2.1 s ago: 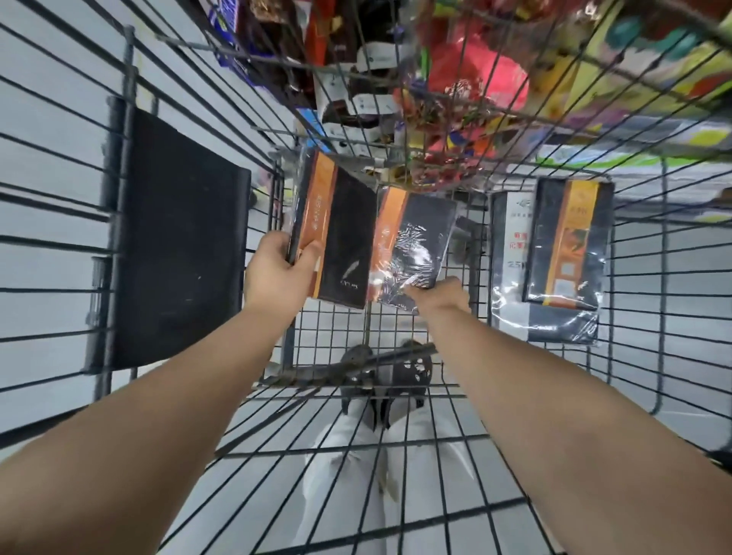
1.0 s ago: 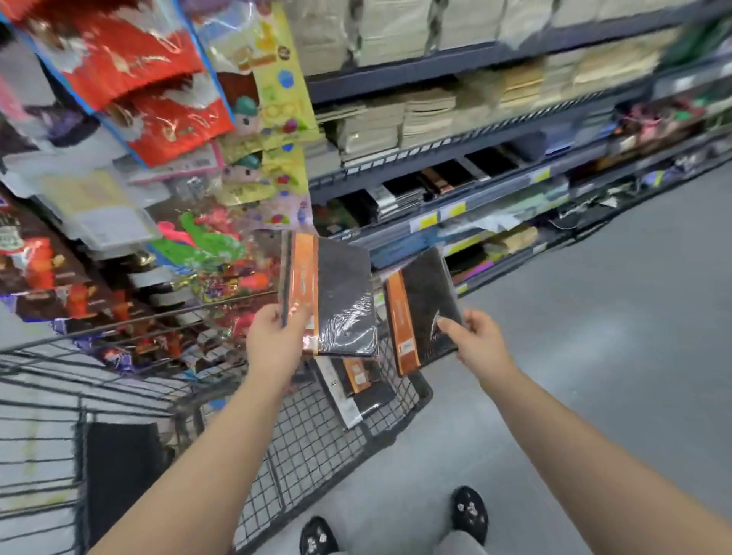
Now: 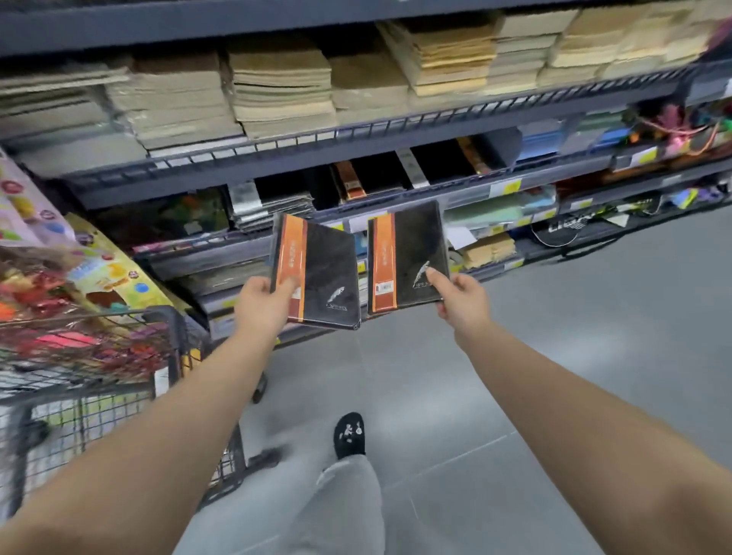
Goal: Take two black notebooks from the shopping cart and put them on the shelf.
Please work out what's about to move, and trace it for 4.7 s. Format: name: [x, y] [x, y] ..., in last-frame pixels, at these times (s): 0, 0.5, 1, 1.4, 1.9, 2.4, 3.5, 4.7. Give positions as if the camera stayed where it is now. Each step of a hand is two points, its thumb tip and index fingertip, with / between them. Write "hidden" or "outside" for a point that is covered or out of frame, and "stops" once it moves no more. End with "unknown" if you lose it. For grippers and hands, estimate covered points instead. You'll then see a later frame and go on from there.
black notebook with orange band and feather logo: [317, 272] [335, 247] [339, 246] [336, 241] [373, 214] [386, 187] [367, 179] [367, 179]
black notebook with orange band and feather logo: [406, 256] [395, 191] [383, 180] [374, 173] [379, 162] [379, 162] hidden hidden
left hand: [293, 276]/[275, 298] [314, 260]/[309, 276] [324, 259]/[324, 271] [316, 256]/[320, 267] [356, 225]/[360, 237] [348, 248]/[329, 218] [348, 247]/[331, 220] outside
right hand: [429, 269]/[436, 287] [409, 208]/[419, 217] [384, 214]/[384, 218] [371, 194]/[372, 204] [393, 233]/[391, 246] [401, 210]/[406, 215] [379, 244]/[376, 217] [107, 550]/outside

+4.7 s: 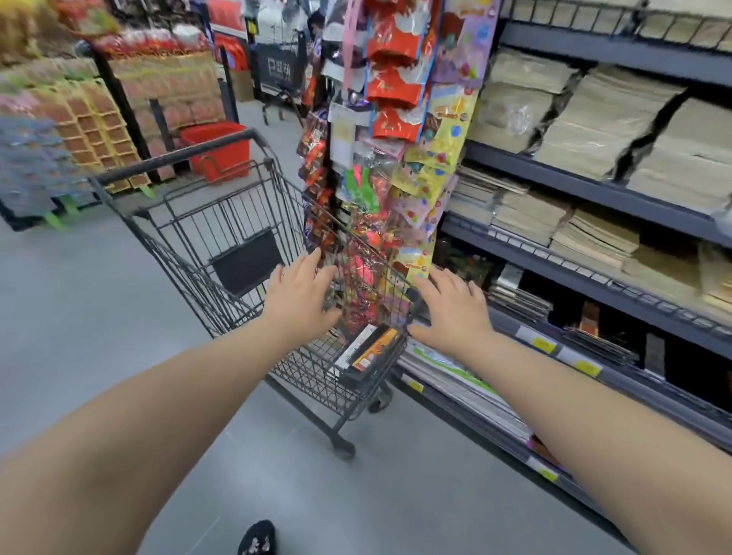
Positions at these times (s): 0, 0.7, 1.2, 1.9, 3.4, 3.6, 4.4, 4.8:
black notebook with white band: [359, 349] [359, 349] [359, 349] [359, 349] [356, 337] [353, 315] [489, 369] [587, 423]
small black notebook with orange-yellow band: [376, 348] [376, 348] [376, 348] [378, 342] [335, 310] [340, 287] [463, 307] [522, 346]
left hand: [336, 307]/[335, 262] [280, 281]/[286, 249] [334, 283]/[344, 260] [360, 345]/[358, 330] [325, 306]/[316, 305] [328, 280]/[321, 283] [440, 287]/[425, 302] [505, 327]/[484, 336]
right hand: [405, 323]/[411, 270] [353, 301]/[370, 267] [366, 291]/[385, 268] [359, 348]/[373, 340] [342, 348]/[356, 361] [347, 318]/[351, 327] [481, 373]/[479, 410] [602, 442]/[600, 479]

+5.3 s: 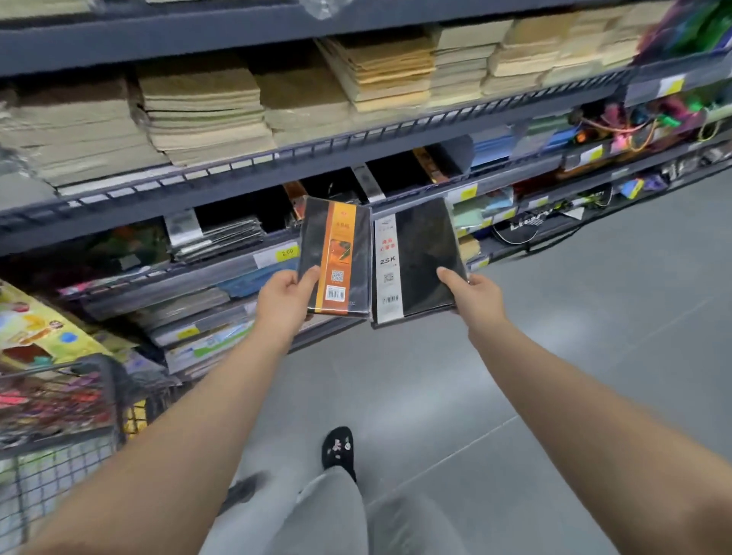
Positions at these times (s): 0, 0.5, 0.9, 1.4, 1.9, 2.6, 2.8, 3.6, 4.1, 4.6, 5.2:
black notebook with white band: [417, 259] [404, 197] [394, 192] [392, 174] stops
small black notebook with orange-yellow band: [337, 257] [355, 223] [366, 228] [373, 228] [411, 217] [459, 177] [457, 169] [442, 158] stops
left hand: [315, 263]/[307, 289] [340, 235]/[343, 257] [354, 244]/[362, 255] [360, 243]/[365, 255] [403, 228]/[409, 241] [409, 240]/[385, 213] [408, 245]/[383, 213] [397, 275]/[369, 250] [289, 437]/[232, 399] outside outside
right hand: [436, 265]/[442, 282] [424, 196]/[426, 213] [412, 203]/[412, 213] [397, 190]/[394, 198] [432, 205]/[422, 226] [469, 188]/[469, 194] [469, 183]/[463, 189] [424, 232]/[427, 227] [340, 383]/[310, 316] [200, 540]/[103, 513] [24, 480]/outside

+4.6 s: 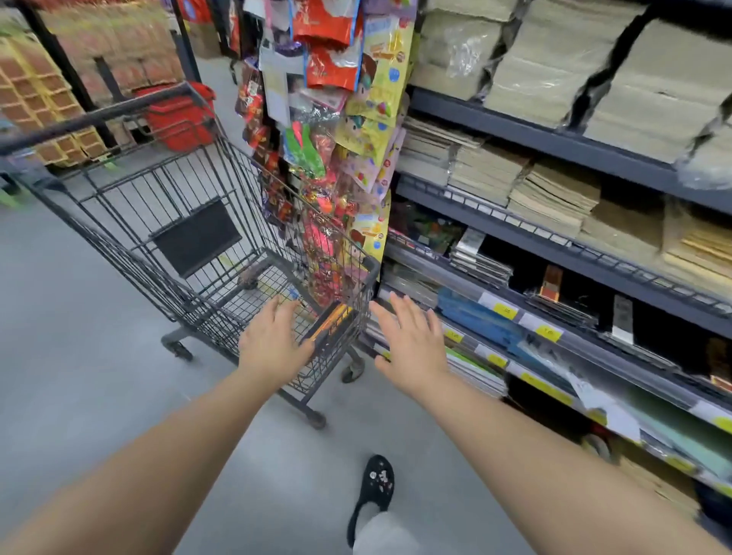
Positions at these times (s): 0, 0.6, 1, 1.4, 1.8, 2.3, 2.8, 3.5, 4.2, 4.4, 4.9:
small black notebook with orange-yellow band: [329, 324] [329, 324] [329, 324] [329, 324] [330, 326] [317, 321] [291, 294] [288, 230] [383, 262] [433, 314] [553, 376]
small black notebook with orange-yellow band: hidden hidden hidden hidden hidden hidden [319, 315] [288, 246] [392, 310] [475, 385] [655, 469]
left hand: [311, 337]/[292, 298] [273, 271]/[267, 242] [255, 262]/[266, 241] [271, 293]/[283, 282] [316, 332]/[304, 329] [302, 324]/[296, 321] [281, 293]/[273, 291] [267, 219]/[264, 230] [363, 240]/[356, 260] [415, 294]/[393, 304] [538, 352]/[518, 362]
right hand: [376, 352]/[373, 297] [333, 274]/[333, 238] [308, 275]/[325, 253] [297, 312]/[319, 303] [317, 326]/[328, 329] [313, 332]/[328, 333] [303, 334]/[326, 351] [286, 269]/[287, 272] [392, 335]/[401, 345] [471, 403]/[477, 414] [639, 480]/[638, 495]

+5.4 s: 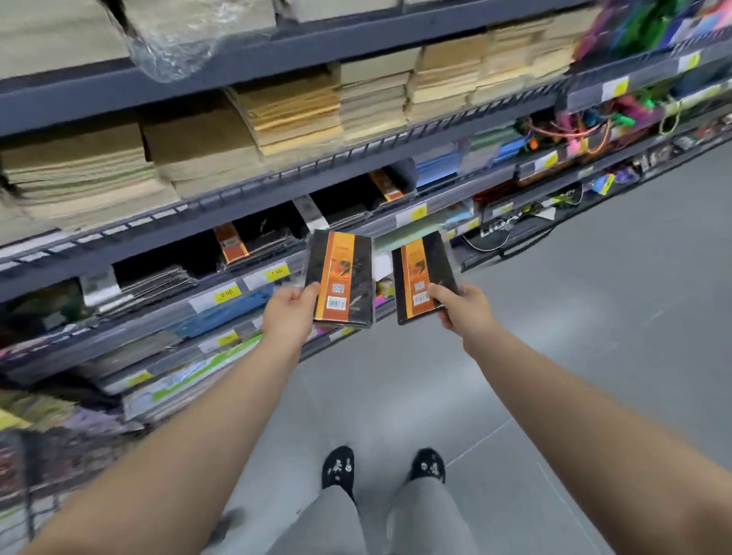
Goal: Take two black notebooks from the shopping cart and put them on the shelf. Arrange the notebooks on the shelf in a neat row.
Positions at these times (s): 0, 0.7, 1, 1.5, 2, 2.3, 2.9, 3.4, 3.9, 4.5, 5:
small black notebook with orange-yellow band: [340, 278] [378, 241] [389, 236] [400, 227] [410, 192] [405, 183] [399, 178] [399, 178] [394, 178] stops
small black notebook with orange-yellow band: [424, 276] [405, 184] [401, 180] [407, 177] hidden hidden hidden hidden hidden hidden hidden
left hand: [315, 280]/[317, 302] [358, 255]/[364, 269] [367, 249]/[375, 261] [384, 239]/[389, 250] [391, 203]/[391, 214] [372, 214]/[375, 219] [408, 226]/[394, 207] [397, 232]/[385, 199] [386, 201]/[373, 183] [391, 202]/[381, 187] [391, 200]/[381, 203]
right hand: [427, 286]/[435, 294] [407, 191]/[407, 200] [401, 196]/[405, 202] [413, 212]/[412, 233] [426, 218]/[427, 215] [415, 192]/[412, 199] [419, 219]/[417, 199] [410, 234]/[406, 201] [409, 207]/[410, 180] [403, 202]/[403, 185] [408, 204]/[406, 190]

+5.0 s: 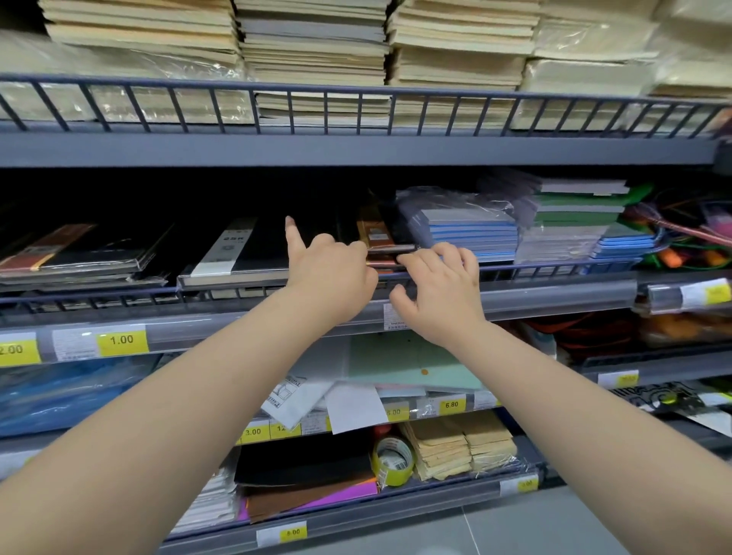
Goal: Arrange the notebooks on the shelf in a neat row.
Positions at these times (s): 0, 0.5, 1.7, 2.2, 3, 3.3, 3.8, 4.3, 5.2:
black notebook with orange band and feather logo: [86, 249] [86, 249] [86, 249] [86, 249] [86, 249] [92, 245] [107, 237] [113, 234] [120, 230]
left hand: [364, 258]/[350, 266] [361, 281]/[360, 238] [240, 321]/[228, 283] [226, 325]/[206, 270] [88, 352]/[41, 288] [62, 341]/[30, 284] [55, 301]/[9, 255] [62, 293]/[38, 281] [49, 276]/[19, 222]
right hand: [403, 279]/[408, 264] [398, 291]/[406, 251] [274, 315]/[290, 278] [284, 303]/[302, 259] [121, 350]/[115, 279] [133, 332]/[138, 274] [147, 297]/[165, 251] [139, 298]/[163, 257] [163, 271]/[193, 223]

